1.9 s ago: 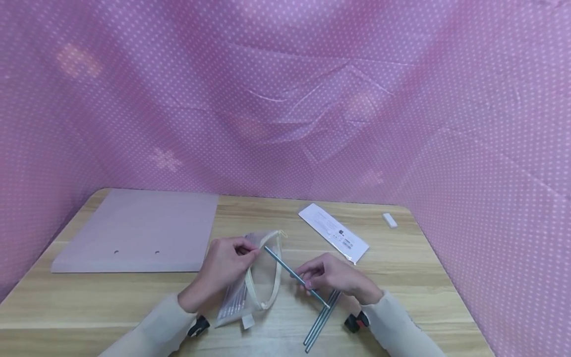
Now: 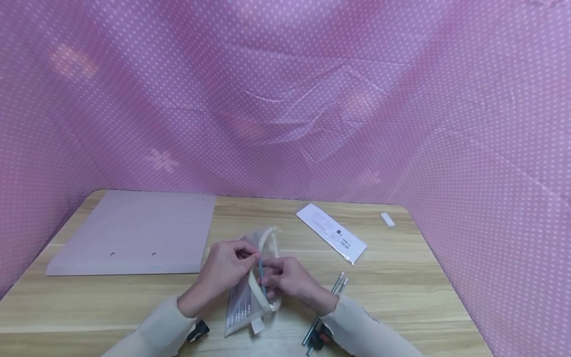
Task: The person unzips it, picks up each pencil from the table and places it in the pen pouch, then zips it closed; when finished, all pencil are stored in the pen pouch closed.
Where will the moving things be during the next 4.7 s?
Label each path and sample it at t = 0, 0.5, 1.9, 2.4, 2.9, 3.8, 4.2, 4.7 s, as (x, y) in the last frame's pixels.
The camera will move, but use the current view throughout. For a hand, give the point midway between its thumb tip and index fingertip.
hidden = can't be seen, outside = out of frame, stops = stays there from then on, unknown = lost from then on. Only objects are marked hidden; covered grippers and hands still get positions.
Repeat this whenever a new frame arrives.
teal pencil: (319, 317) (319, 317) (319, 317) (319, 317) (319, 317) (320, 300) (312, 287) (305, 270)
right hand: (257, 271) (256, 269) (295, 258) (311, 257) (325, 296) (323, 289) (317, 282) (304, 275)

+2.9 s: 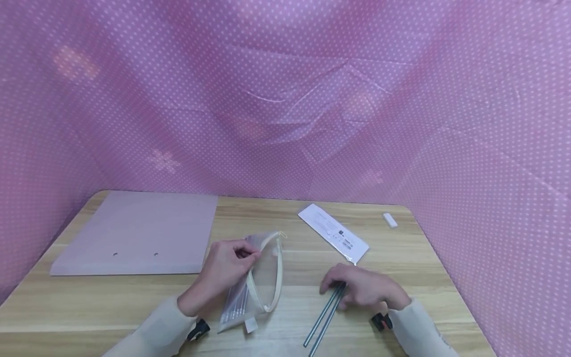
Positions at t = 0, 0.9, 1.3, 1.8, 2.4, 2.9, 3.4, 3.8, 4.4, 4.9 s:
teal pencil: (325, 309) (321, 301) (313, 289) (306, 271) (288, 273) (271, 276) (263, 277) (262, 279) (261, 282) hidden
right hand: (326, 298) (325, 290) (318, 282) (306, 275) (283, 270) (267, 271) (257, 269) (258, 270) (256, 272) (254, 277)

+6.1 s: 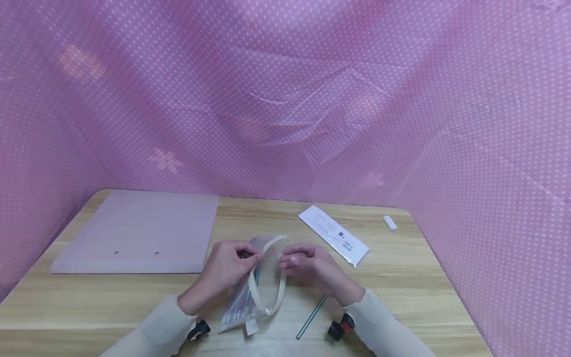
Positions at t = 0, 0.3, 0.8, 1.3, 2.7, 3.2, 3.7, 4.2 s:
teal pencil: (319, 303) (319, 303) (319, 303) (323, 308) (325, 285) (306, 274) (291, 281) (272, 282)
right hand: (283, 255) (300, 251) (317, 279) (325, 298) (326, 285) (305, 273) (284, 272) (265, 267)

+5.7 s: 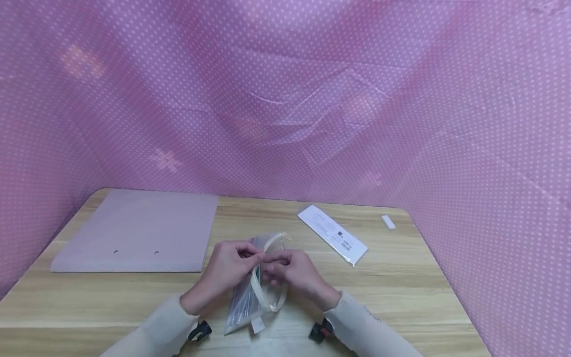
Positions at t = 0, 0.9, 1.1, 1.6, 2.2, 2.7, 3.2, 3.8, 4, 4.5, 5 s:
translucent mesh zipper pen pouch: (253, 285) (256, 285) (257, 285) (256, 289) (256, 293) (257, 297) (265, 294) (257, 274) (250, 269) (249, 270) (252, 263)
left hand: (259, 255) (261, 257) (262, 258) (267, 251) (277, 236) (274, 237) (270, 229) (248, 214) (240, 210) (238, 211) (229, 207)
right hand: (260, 264) (282, 232) (281, 237) (282, 237) (280, 237) (278, 238) (277, 243) (274, 269) (275, 280) (279, 290) (283, 280)

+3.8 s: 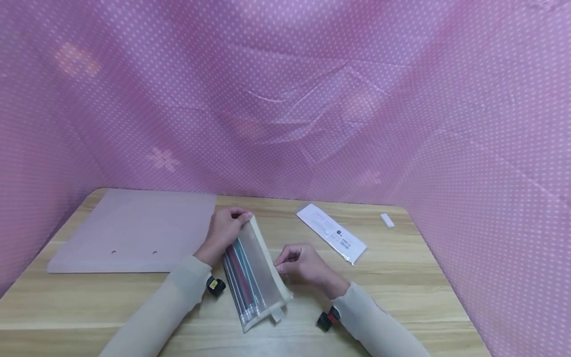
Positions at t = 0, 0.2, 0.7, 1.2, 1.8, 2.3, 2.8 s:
translucent mesh zipper pen pouch: (255, 274) (249, 268) (247, 269) (250, 262) (269, 267) (270, 283) (271, 286)
left hand: (247, 213) (239, 209) (237, 210) (227, 206) (221, 234) (224, 255) (225, 260)
right hand: (272, 268) (274, 279) (277, 289) (282, 280) (314, 248) (308, 258) (308, 262)

